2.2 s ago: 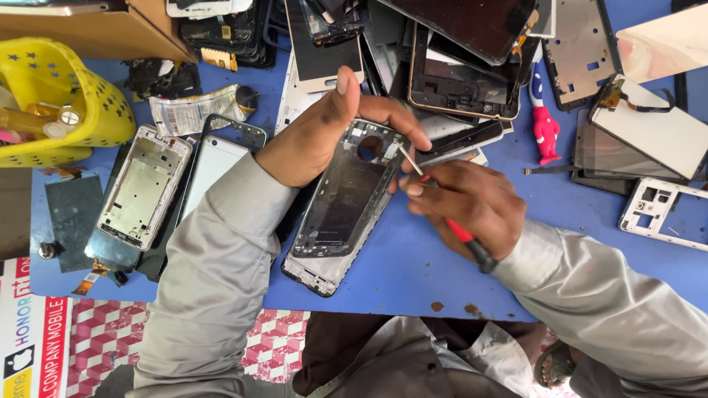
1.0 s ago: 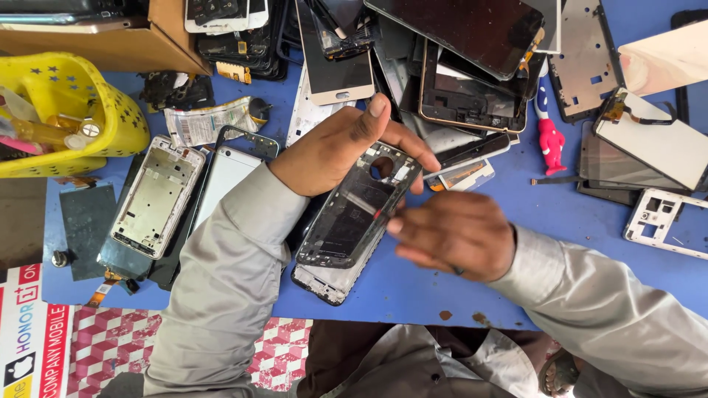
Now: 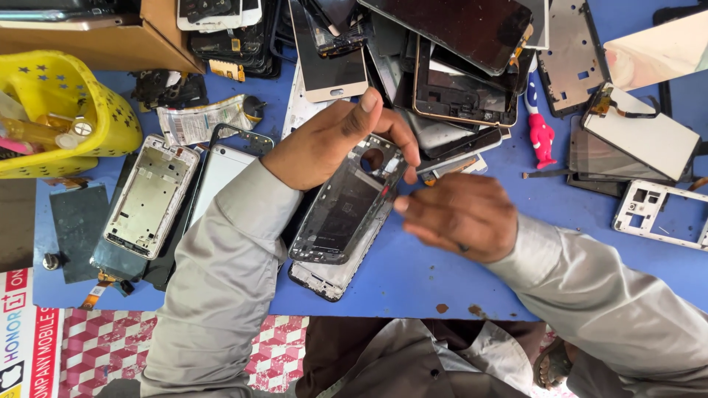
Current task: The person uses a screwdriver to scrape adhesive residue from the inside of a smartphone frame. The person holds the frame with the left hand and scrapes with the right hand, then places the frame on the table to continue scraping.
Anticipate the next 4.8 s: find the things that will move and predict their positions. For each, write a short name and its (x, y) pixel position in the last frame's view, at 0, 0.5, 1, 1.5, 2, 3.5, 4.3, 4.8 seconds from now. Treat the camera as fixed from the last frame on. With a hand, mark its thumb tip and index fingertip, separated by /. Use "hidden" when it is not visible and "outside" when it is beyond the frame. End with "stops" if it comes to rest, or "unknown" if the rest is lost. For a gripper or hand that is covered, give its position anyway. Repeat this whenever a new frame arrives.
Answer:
black phone frame with round camera hole: (346, 201) (349, 203) (343, 200) (349, 195) (356, 190) stops
red and black screwdriver: (409, 208) (407, 224) (397, 235) (396, 231) (396, 226) (406, 218) (402, 210) (409, 212)
left hand: (369, 97)/(405, 168) (366, 96)/(404, 165) (368, 98)/(402, 166) (371, 90)/(403, 160) (369, 87)/(404, 150) (363, 88)/(408, 156) (363, 90)/(406, 158) (358, 85)/(406, 154)
right hand: (402, 225)/(403, 204) (403, 237)/(403, 212) (398, 247)/(394, 224) (395, 246)/(390, 225) (393, 242)/(389, 221) (404, 228)/(403, 206) (398, 231)/(401, 205) (402, 228)/(400, 206)

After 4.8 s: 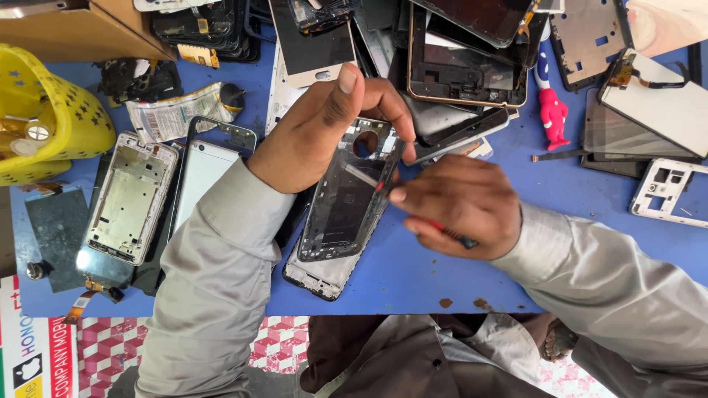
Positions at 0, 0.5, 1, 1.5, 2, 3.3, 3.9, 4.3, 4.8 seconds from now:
black phone frame with round camera hole: (348, 191) (349, 192) (347, 192) (346, 193) (340, 196) stops
red and black screwdriver: (409, 208) (411, 204) (405, 211) (400, 221) (396, 224) (405, 212) (402, 209) (402, 220) (410, 205)
left hand: (339, 73)/(404, 143) (339, 73)/(402, 146) (337, 72)/(402, 147) (333, 72)/(402, 147) (329, 75)/(398, 150) (326, 74)/(397, 150) stops
right hand: (402, 224)/(399, 202) (401, 223)/(399, 200) (402, 222)/(402, 200) (402, 229)/(397, 210) (395, 236)/(390, 213) (396, 230)/(394, 205) (394, 228)/(391, 202) (395, 233)/(391, 211) (401, 227)/(397, 200)

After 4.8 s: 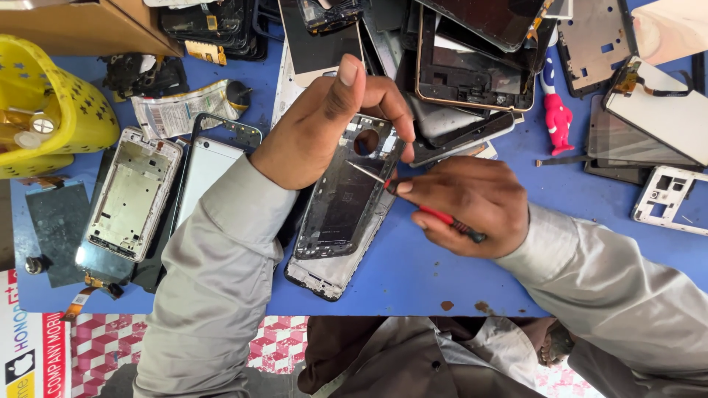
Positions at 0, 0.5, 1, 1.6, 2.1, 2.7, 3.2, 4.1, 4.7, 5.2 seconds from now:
red and black screwdriver: (417, 202) (413, 213) (408, 219) (413, 203) (419, 212) (407, 221) (412, 212) (401, 209) stops
left hand: (340, 69)/(401, 145) (339, 72)/(405, 144) (331, 64)/(403, 133) (335, 62)/(407, 136) (326, 51)/(403, 128) (326, 56)/(404, 134) (328, 59)/(402, 136) stops

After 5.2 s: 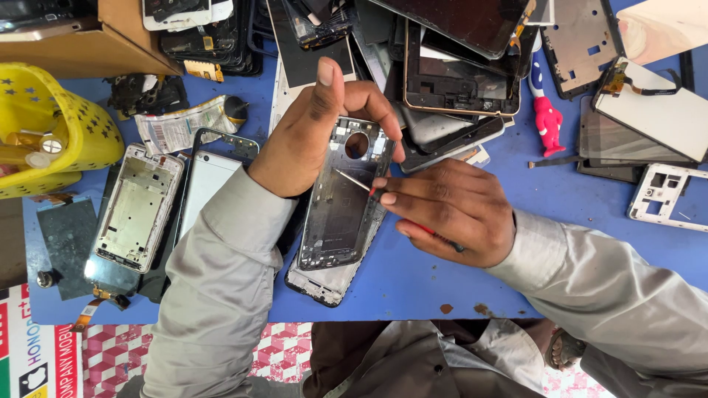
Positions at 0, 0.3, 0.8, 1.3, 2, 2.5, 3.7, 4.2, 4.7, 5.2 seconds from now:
black phone frame with round camera hole: (343, 193) (344, 194) (342, 193) (341, 191) (347, 175) (348, 173) (356, 168) stops
red and black screwdriver: (399, 210) (396, 214) (394, 228) (400, 218) (408, 218) (409, 219) (404, 225) (405, 226) (407, 226) (410, 219)
left hand: (312, 69)/(389, 141) (314, 71)/(390, 142) (317, 68)/(392, 143) (325, 76)/(394, 146) (282, 77)/(384, 117) (281, 101)/(378, 118) (289, 118)/(380, 113) (290, 116)/(376, 113) (302, 114)/(378, 111) (308, 117)/(377, 114)
right hand: (397, 221)/(389, 195) (393, 227)/(387, 199) (393, 237)/(386, 213) (397, 235)/(387, 212) (403, 227)/(395, 210) (403, 230)/(397, 211) (403, 230)/(396, 213) (404, 224)/(395, 211) stops

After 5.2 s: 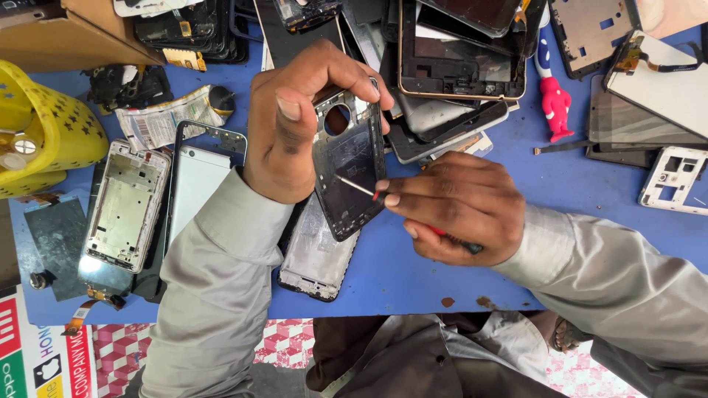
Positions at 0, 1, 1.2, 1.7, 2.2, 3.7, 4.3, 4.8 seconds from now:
red and black screwdriver: (408, 212) (409, 219) (407, 223) (410, 224) (406, 226) (402, 233) (407, 222) (414, 221)
left hand: (280, 113)/(370, 100) (282, 112)/(371, 100) (280, 119)/(369, 100) (282, 123)/(372, 103) (285, 125)/(372, 103) (291, 122)/(371, 100) stops
right hand: (406, 219)/(393, 205) (405, 217)/(394, 204) (405, 220)/(395, 205) (405, 224)/(398, 208) (398, 231)/(392, 212) (402, 230)/(393, 213) (398, 229)/(392, 211) (409, 222)/(405, 204)

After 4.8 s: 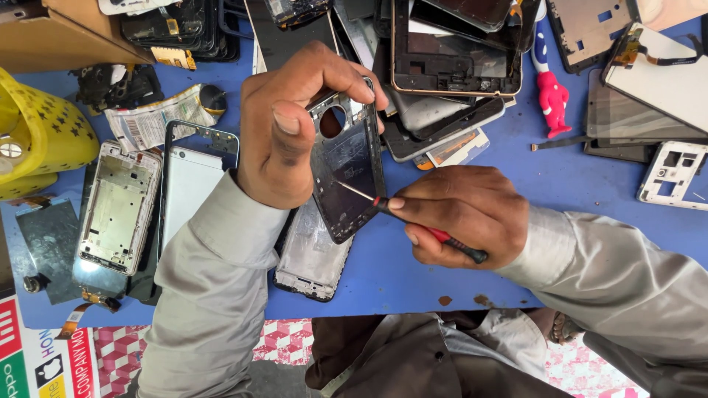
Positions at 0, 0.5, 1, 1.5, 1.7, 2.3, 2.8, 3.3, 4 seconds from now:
black phone frame with round camera hole: (345, 168) (346, 167) (346, 169) (354, 189) (346, 192) stops
left hand: (279, 126)/(364, 102) (281, 131)/(367, 101) (281, 137)/(374, 105) (369, 135)/(411, 132) (381, 128)/(407, 141) (357, 107)/(391, 136) (358, 111)/(391, 138) (364, 121)/(399, 138) (360, 117)/(399, 139)
right hand: (405, 219)/(400, 202) (406, 219)/(403, 202) (403, 226)/(408, 205) (394, 221)/(391, 206) (394, 222)/(393, 214) (389, 224)/(382, 210) (392, 223)/(374, 209) (395, 221)/(378, 209) (399, 220)/(384, 211)

